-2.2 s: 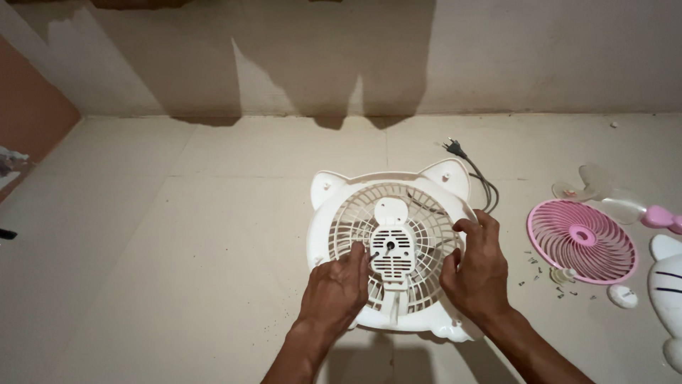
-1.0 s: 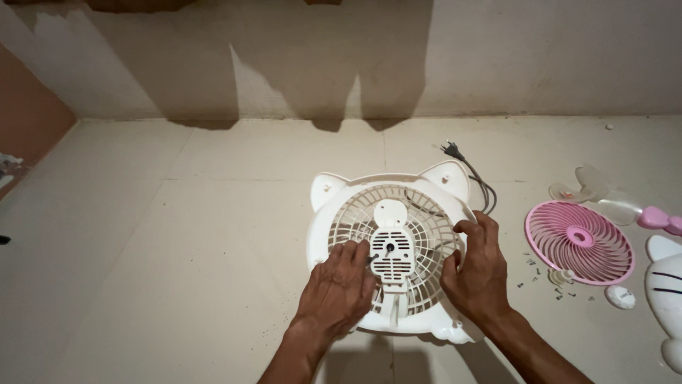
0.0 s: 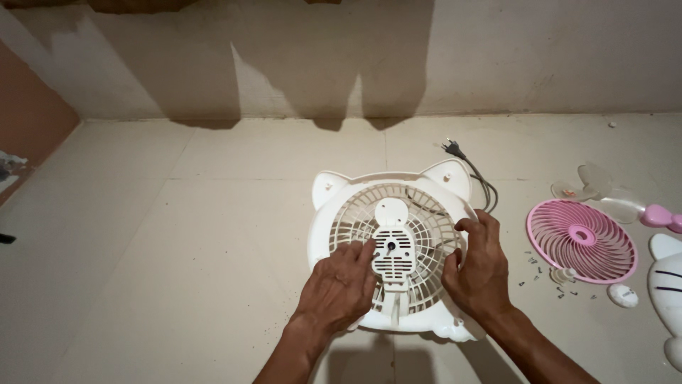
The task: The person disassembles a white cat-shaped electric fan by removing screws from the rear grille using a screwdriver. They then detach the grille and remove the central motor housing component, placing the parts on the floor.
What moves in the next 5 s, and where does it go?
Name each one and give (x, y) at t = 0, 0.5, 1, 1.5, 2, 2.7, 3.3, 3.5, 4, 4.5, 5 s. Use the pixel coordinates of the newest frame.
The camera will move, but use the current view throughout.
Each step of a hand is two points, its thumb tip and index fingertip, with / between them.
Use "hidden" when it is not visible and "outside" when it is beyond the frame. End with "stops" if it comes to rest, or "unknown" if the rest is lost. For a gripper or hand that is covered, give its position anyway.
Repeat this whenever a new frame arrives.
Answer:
black screwdriver: (374, 257) hidden hidden hidden (375, 258) (401, 252) (406, 254) stops
left hand: (372, 267)/(369, 239) (379, 268)/(376, 232) (371, 265)/(366, 249) (370, 268)/(362, 260) (375, 266)/(367, 248) (398, 261)/(395, 251) (402, 261)/(395, 253) (399, 265)/(394, 253) (398, 273)/(399, 258) (405, 268)/(397, 249) (405, 271)/(399, 245)

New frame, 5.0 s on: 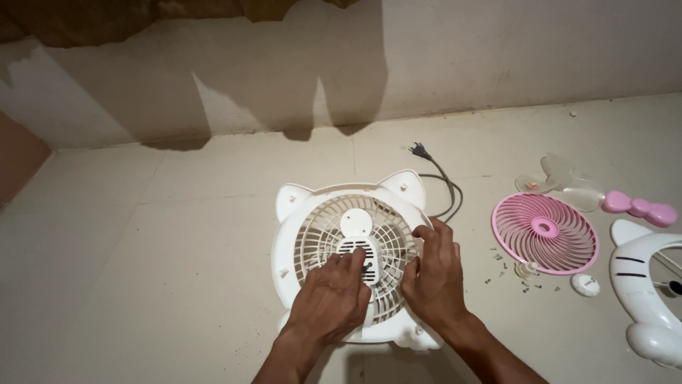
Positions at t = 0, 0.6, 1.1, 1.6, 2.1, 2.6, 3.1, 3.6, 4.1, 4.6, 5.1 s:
black screwdriver: (365, 268) hidden hidden hidden hidden hidden hidden hidden (366, 269) (342, 268) (333, 272)
left hand: (363, 284)/(357, 258) (363, 276)/(358, 270) (367, 278)/(365, 248) (366, 279)/(359, 265) (369, 269)/(358, 256) (365, 276)/(357, 262) (368, 276)/(357, 255) (373, 274)/(364, 252) (369, 275)/(360, 250) (332, 264)/(330, 269) (325, 275)/(320, 279)

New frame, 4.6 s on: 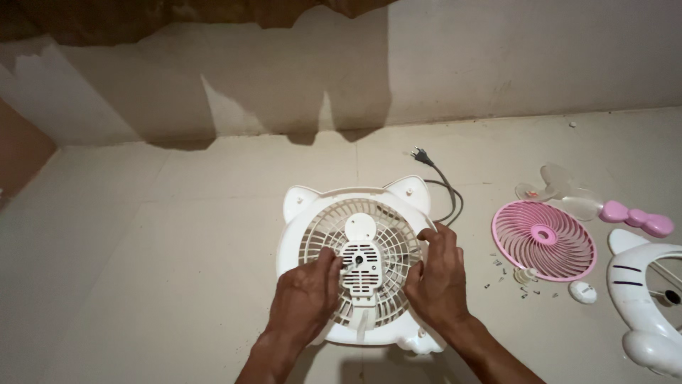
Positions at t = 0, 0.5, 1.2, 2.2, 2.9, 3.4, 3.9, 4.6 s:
black screwdriver: (345, 268) (336, 271) (337, 272) (337, 273) (336, 274) (350, 272) (365, 270) hidden
left hand: (336, 263)/(334, 268) (329, 274)/(324, 278) (331, 280)/(329, 277) (341, 275)/(335, 262) (334, 282)/(328, 267) (348, 280)/(348, 270) (358, 279)/(355, 274) (363, 282)/(365, 268)

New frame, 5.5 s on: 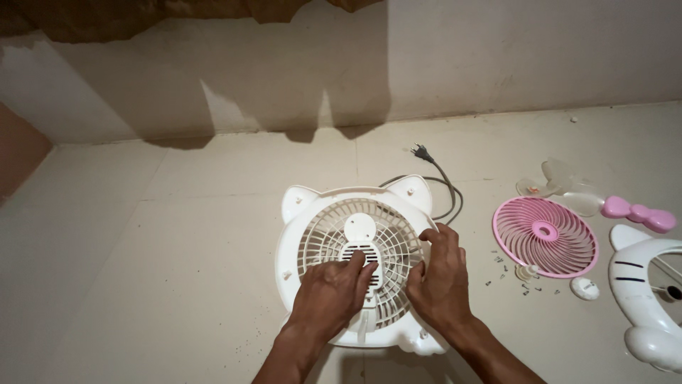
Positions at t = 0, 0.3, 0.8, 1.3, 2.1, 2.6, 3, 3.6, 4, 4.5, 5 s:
black screwdriver: hidden (359, 265) (328, 266) (330, 261) (362, 244) (436, 247) (457, 265) (444, 292) (444, 295) hidden hidden
left hand: (371, 269)/(361, 272) (355, 261)/(352, 268) (328, 271)/(319, 269) (327, 271)/(322, 264) (364, 250)/(362, 238) (457, 260)/(450, 249) (470, 278)/(463, 262) (399, 269)/(401, 257) (353, 261)/(355, 248) (334, 280)/(334, 269) (341, 285)/(339, 271)
right hand: (423, 267)/(426, 233) (424, 266)/(427, 233) (431, 262)/(437, 228) (426, 258)/(434, 228) (429, 224)/(419, 214) (493, 226)/(485, 225) (512, 246)/(505, 246) (503, 293)/(498, 298) (498, 296)/(495, 291) (413, 259)/(409, 254) (384, 269)/(373, 261)

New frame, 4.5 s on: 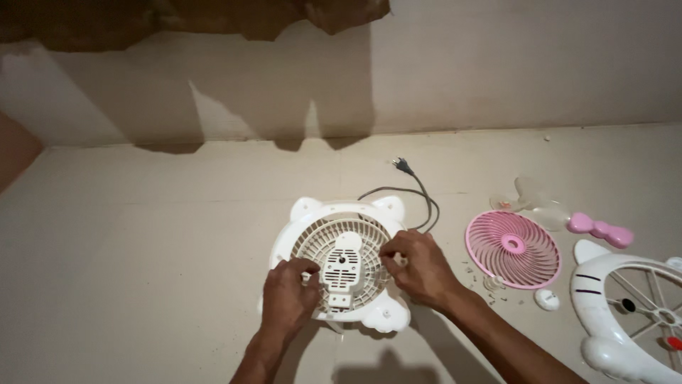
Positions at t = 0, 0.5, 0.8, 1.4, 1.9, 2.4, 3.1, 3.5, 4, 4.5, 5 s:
long metal screw: hidden hidden hidden hidden hidden hidden (413, 226) (462, 227) (466, 246) (452, 258) (452, 261)
long metal screw: hidden hidden hidden hidden hidden hidden (423, 221) (474, 224) (476, 242) (474, 253) hidden
left hand: (312, 278)/(313, 268) (319, 284)/(318, 271) (330, 282)/(325, 269) (334, 283)/(331, 270) (333, 281)/(331, 270) (337, 261)/(335, 252) (409, 224)/(407, 221) (460, 226)/(458, 222) (462, 244)/(464, 242) (446, 256)/(444, 250) (447, 256)/(441, 247)
right hand: (385, 259)/(382, 255) (360, 269)/(350, 262) (355, 261)/(355, 264) (358, 264)/(359, 266) (358, 261)/(360, 258) (361, 237)/(361, 242) (436, 221)/(428, 218) (486, 227)/(479, 225) (490, 242)/(479, 240) (491, 245)/(479, 245) (496, 238)/(484, 240)

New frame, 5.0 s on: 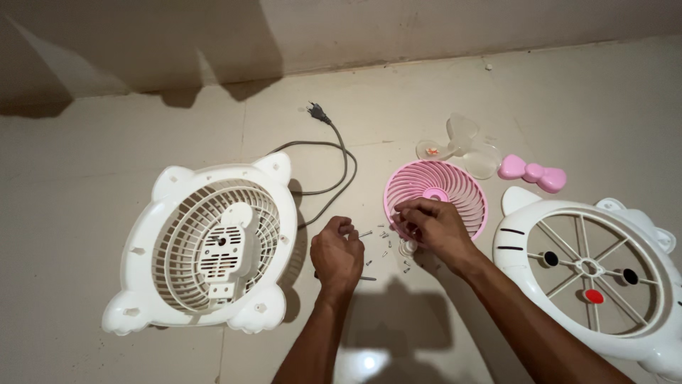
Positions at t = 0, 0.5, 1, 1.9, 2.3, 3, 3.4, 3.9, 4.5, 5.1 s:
white cat-shaped fan body with rear grille: (212, 246) (212, 246) (212, 246) (212, 246) (214, 249) (209, 252) (211, 252) (201, 254) stops
long metal screw: (364, 235) hidden hidden (308, 249) (308, 249) (308, 249) (308, 249) (308, 249) hidden hidden
long metal screw: hidden hidden hidden hidden hidden hidden hidden hidden (143, 227) (285, 207)
long metal screw: hidden hidden hidden hidden hidden hidden hidden hidden (169, 214) (297, 192)
left hand: (351, 234)/(347, 223) (331, 211)/(329, 193) (140, 223)/(143, 204) (182, 258)/(194, 248) (182, 261)/(198, 256) (180, 272)/(193, 265) (182, 274)/(194, 257) (159, 261)/(166, 264) (137, 223)/(145, 224) (266, 209)/(276, 209)
right hand: (406, 209)/(394, 212) (380, 189)/(371, 176) (241, 205)/(244, 191) (218, 258)/(225, 234) (220, 265)/(217, 238) (211, 269)/(204, 245) (214, 269)/(206, 247) (205, 256)/(203, 246) (175, 218)/(177, 221) (302, 181)/(304, 189)

